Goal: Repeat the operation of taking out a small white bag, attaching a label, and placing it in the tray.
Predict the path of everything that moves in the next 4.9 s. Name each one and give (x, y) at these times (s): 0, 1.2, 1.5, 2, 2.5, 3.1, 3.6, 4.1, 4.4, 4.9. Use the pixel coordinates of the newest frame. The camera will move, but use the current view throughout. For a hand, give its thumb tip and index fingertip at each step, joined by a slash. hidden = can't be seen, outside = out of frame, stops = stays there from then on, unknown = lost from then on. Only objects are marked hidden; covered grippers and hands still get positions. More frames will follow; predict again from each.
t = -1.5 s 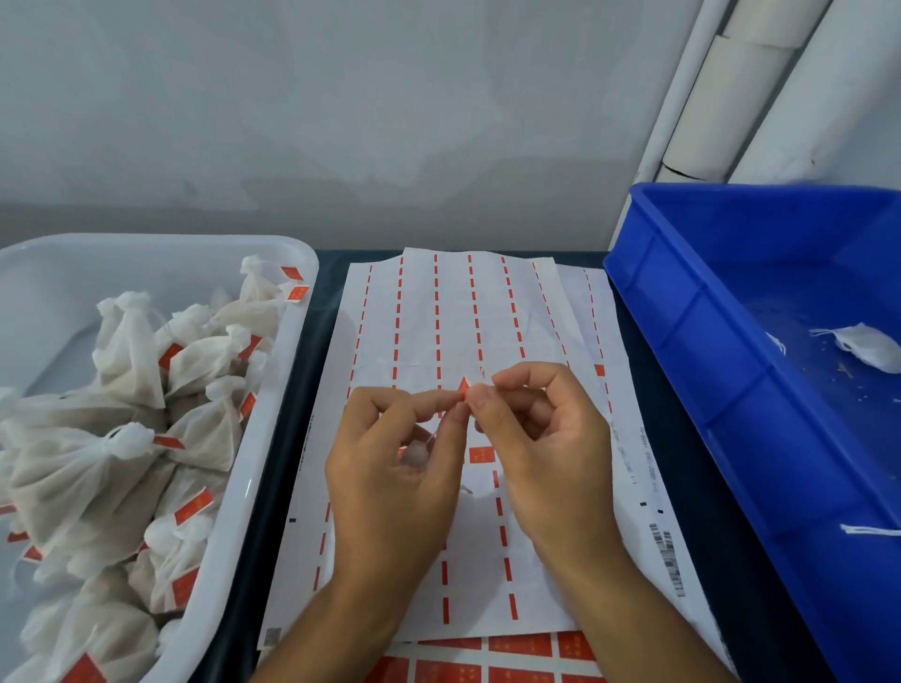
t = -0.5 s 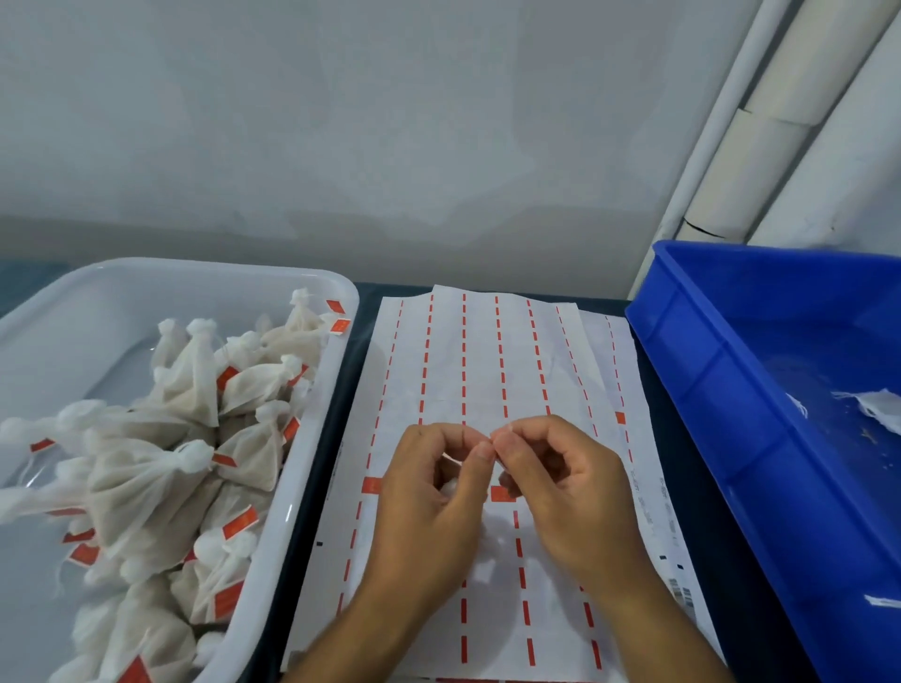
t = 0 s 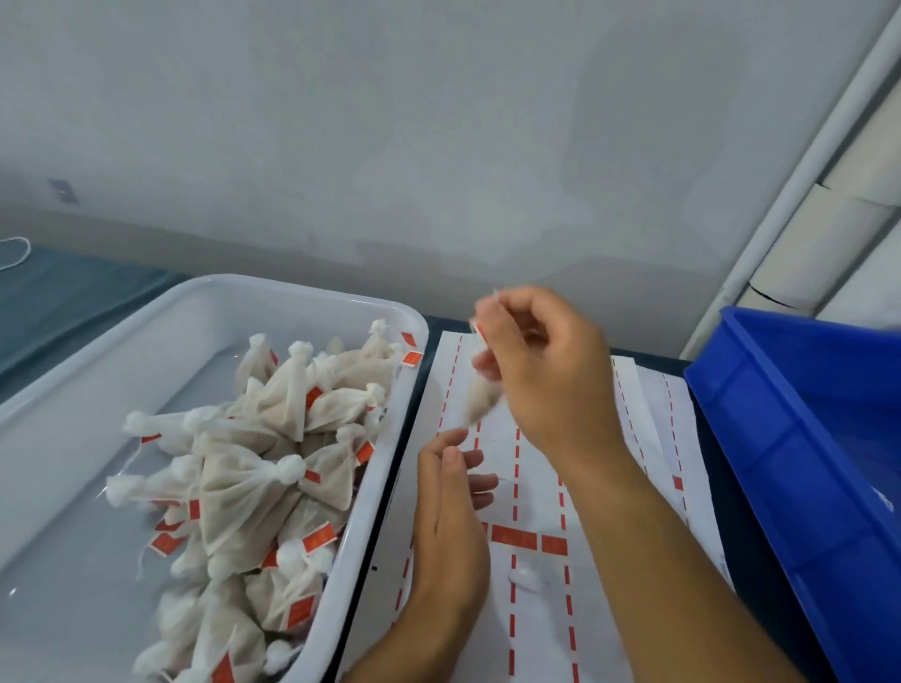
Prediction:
small white drawstring bag: hidden hidden hidden (792, 412) (792, 412) (788, 399) (813, 412) (736, 306) (544, 472) (509, 494)
left hand: (450, 441)/(477, 426) (494, 465)/(502, 448) (517, 502)/(509, 465) (543, 503)/(521, 469) (537, 513)/(515, 477) (533, 527)/(515, 491) (541, 519)/(523, 484) (553, 500)/(547, 468) (544, 481)/(521, 426) (528, 481)/(506, 448)
right hand: (483, 299)/(475, 315) (417, 302)/(407, 304) (664, 230)/(651, 220) (856, 463)/(872, 480) (797, 444)/(814, 427) (778, 391)/(777, 415) (869, 378)/(847, 392) (769, 236)/(747, 234) (531, 416)/(519, 417) (552, 478)/(542, 480)

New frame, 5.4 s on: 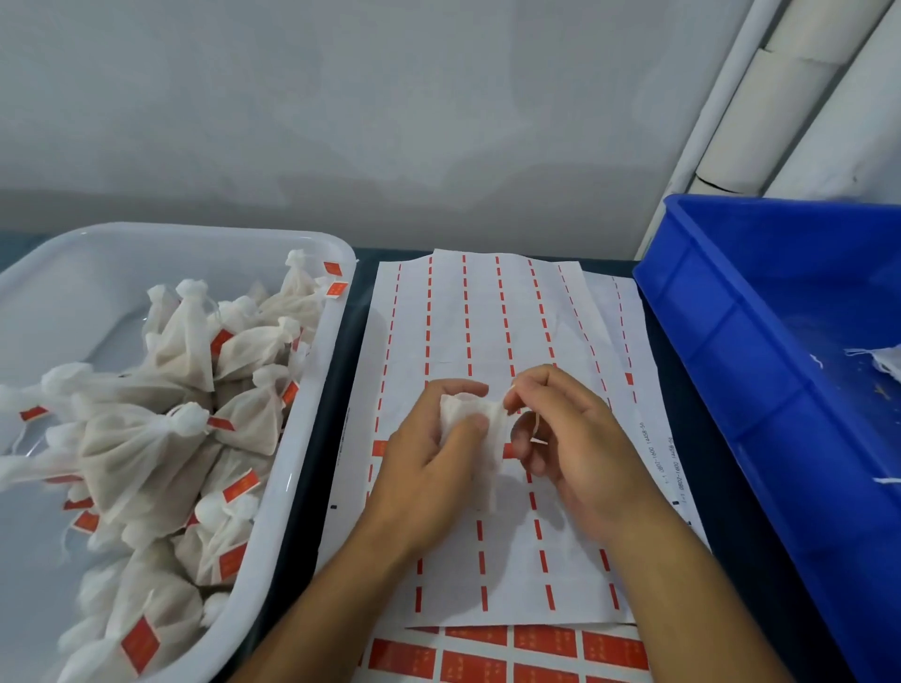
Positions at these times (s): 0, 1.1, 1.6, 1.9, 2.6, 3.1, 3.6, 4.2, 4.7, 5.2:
small white drawstring bag: (474, 437) (473, 428) (458, 392) (470, 395) (492, 429) (483, 459) (469, 455) (517, 439) (511, 429) (513, 442)
left hand: (479, 404)/(489, 386) (458, 388)/(507, 431) (438, 376)/(471, 405) (443, 387)/(470, 418) (487, 431)/(487, 484) (458, 415)/(468, 472) (448, 384)/(490, 428) (511, 417)/(526, 425) (493, 401)/(496, 409) (489, 406)/(495, 416)
right hand: (521, 381)/(503, 404) (495, 403)/(477, 424) (494, 401)/(484, 429) (528, 383)/(511, 406) (494, 423)/(470, 399) (493, 439)/(481, 426) (475, 453)/(460, 416) (504, 409)/(497, 411) (507, 389)/(491, 402) (512, 405)/(482, 413)

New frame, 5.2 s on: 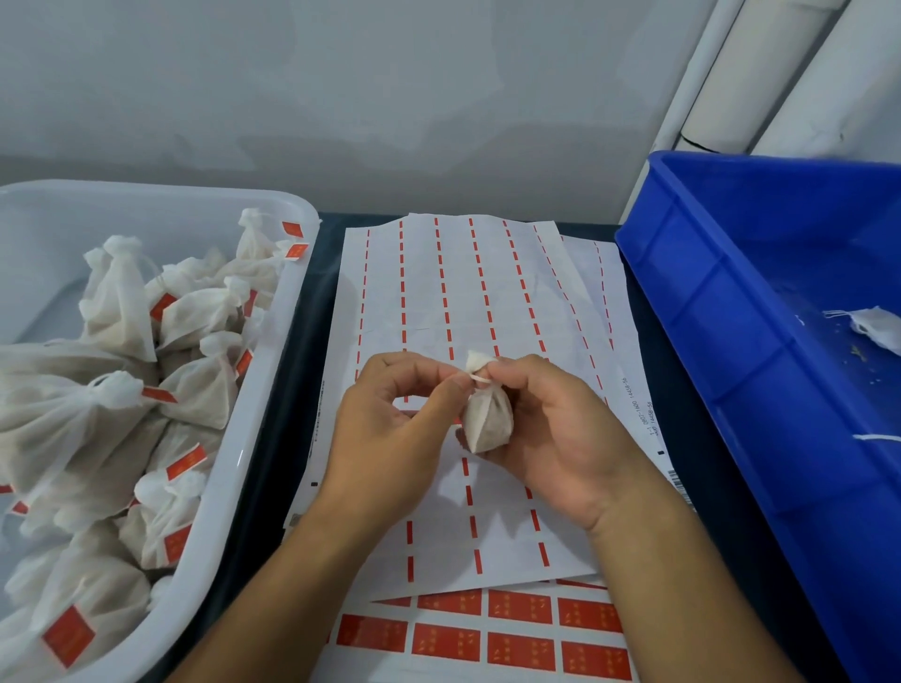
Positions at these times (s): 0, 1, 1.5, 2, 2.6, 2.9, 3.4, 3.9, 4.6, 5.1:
small white drawstring bag: (486, 410) (478, 405) (487, 402) (481, 409) (486, 409) (478, 415) (473, 410) (471, 416) (457, 388) (434, 373)
left hand: (460, 373)/(466, 382) (465, 368)/(458, 375) (440, 367)/(448, 381) (442, 362)/(450, 374) (454, 362)/(457, 365) (462, 371)/(470, 377) (442, 367)/(471, 387) (432, 369)/(465, 394) (450, 361)/(474, 381) (437, 357)/(490, 402)
right hand: (484, 371)/(453, 381) (469, 360)/(460, 384) (479, 358)/(459, 375) (462, 364)/(447, 384) (470, 358)/(459, 379) (463, 373)/(460, 382) (473, 379)/(464, 367) (472, 371)/(452, 381) (459, 384)/(466, 380) (463, 391)/(466, 396)

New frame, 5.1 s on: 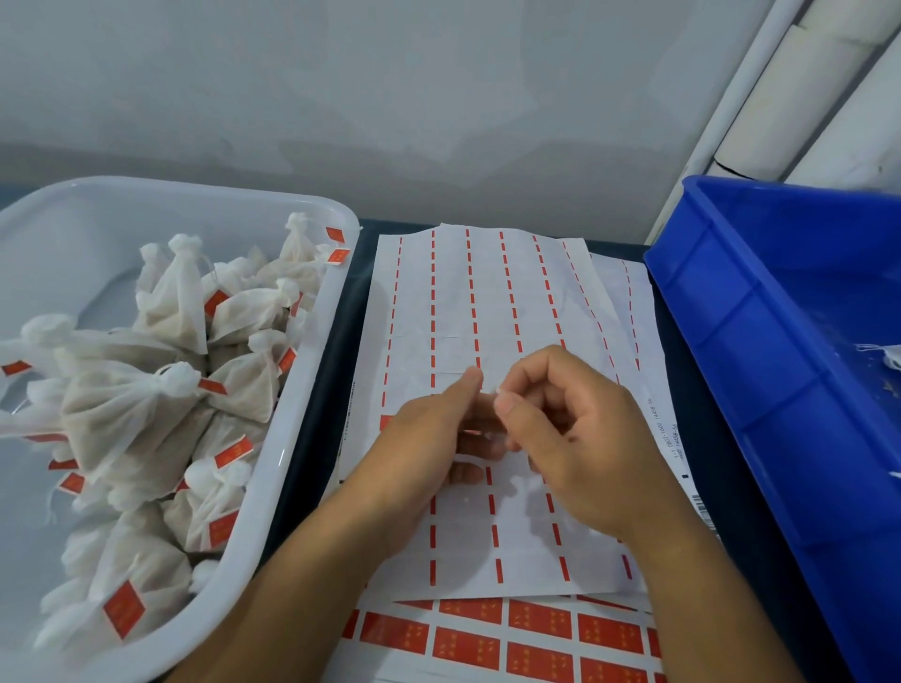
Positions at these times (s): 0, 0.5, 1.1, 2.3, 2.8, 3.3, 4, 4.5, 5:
small white drawstring bag: (467, 382) (448, 368) (488, 401) (471, 424) (516, 417) (513, 412) (519, 410) stops
left hand: (470, 366)/(519, 414) (446, 370)/(473, 380) (518, 424)/(481, 457) (452, 376)/(498, 404) (478, 398)/(508, 412) (507, 384)/(515, 410) (506, 385)/(512, 382) (501, 384)/(508, 396) (500, 395)/(503, 387)
right hand: (498, 401)/(501, 406) (481, 437)/(486, 448) (516, 389)/(504, 415) (484, 424)/(468, 395) (489, 410)/(486, 399) (513, 378)/(497, 385) (518, 367)/(491, 384) (524, 383)/(487, 391) (515, 375)/(492, 395)

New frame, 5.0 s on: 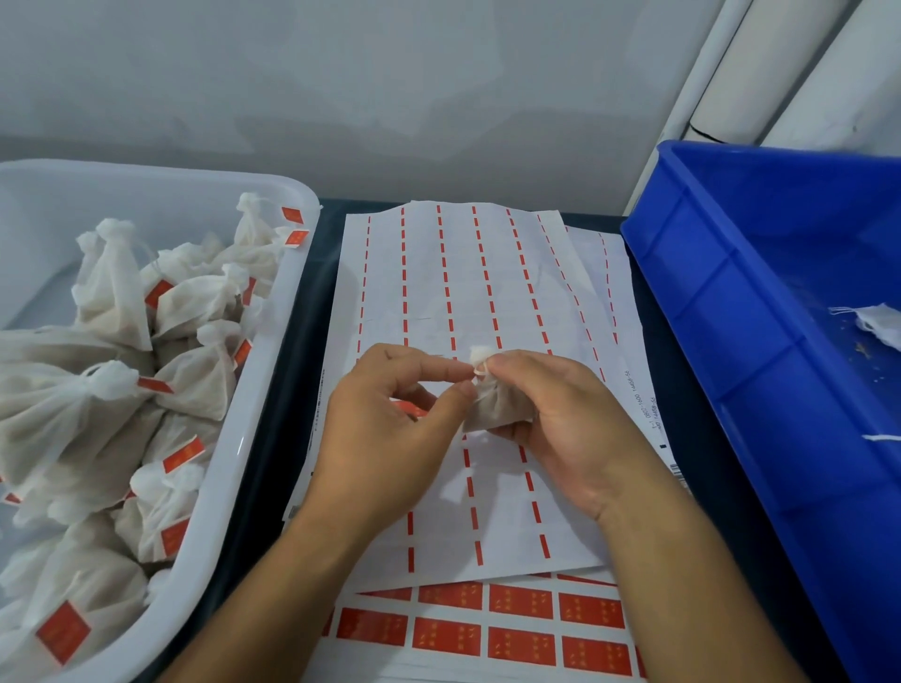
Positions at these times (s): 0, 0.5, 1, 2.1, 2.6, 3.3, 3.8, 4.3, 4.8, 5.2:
small white drawstring bag: (494, 396) (475, 392) (475, 388) (486, 384) (490, 402) (479, 414) (478, 413) (404, 412) (475, 387) (523, 370)
left hand: (472, 378)/(475, 370) (460, 361)/(459, 365) (409, 354)/(441, 368) (386, 334)/(414, 359) (448, 337)/(485, 360) (411, 341)/(437, 365) (402, 341)/(425, 364) (383, 313)/(404, 331) (406, 328)/(394, 308) (502, 438)/(514, 384)
right hand: (489, 357)/(465, 378) (474, 359)/(463, 372) (447, 374)/(471, 370) (456, 379)/(481, 362) (477, 372)/(479, 311) (444, 410)/(438, 372) (423, 424)/(423, 396) (542, 342)/(556, 310) (614, 352)/(635, 335) (600, 358)/(627, 338)

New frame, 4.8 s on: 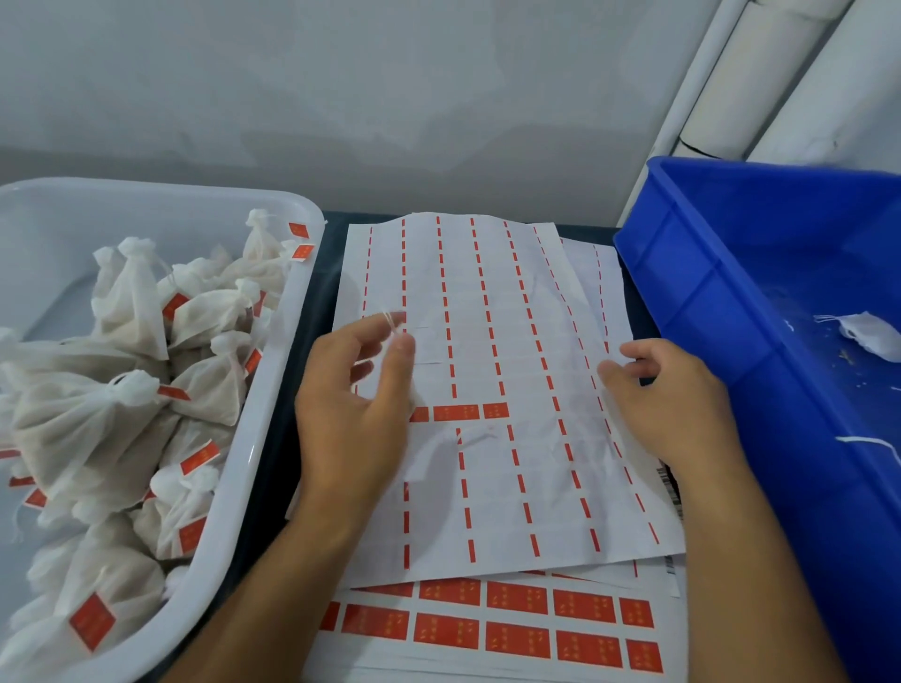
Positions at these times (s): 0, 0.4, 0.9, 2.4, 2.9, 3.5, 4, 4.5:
small white drawstring bag: (472, 393) (517, 377) (567, 359) stops
mostly used white sheet of red labels: (479, 390) (478, 388) (470, 385) (544, 388) (547, 374) (540, 377) stops
left hand: (407, 338)/(396, 319) (499, 442)/(509, 390) (388, 392)/(354, 331) (434, 406)/(407, 344) (430, 385)/(421, 356) (448, 391)/(425, 344) (444, 391)/(432, 340) (451, 393)/(434, 346)
right hand: (606, 359)/(625, 343) (592, 365)/(618, 346) (457, 384)/(474, 343) (424, 410)/(438, 380) (441, 395)/(451, 370) (452, 387)/(449, 395) (459, 378)/(457, 393) (443, 394)/(449, 409)

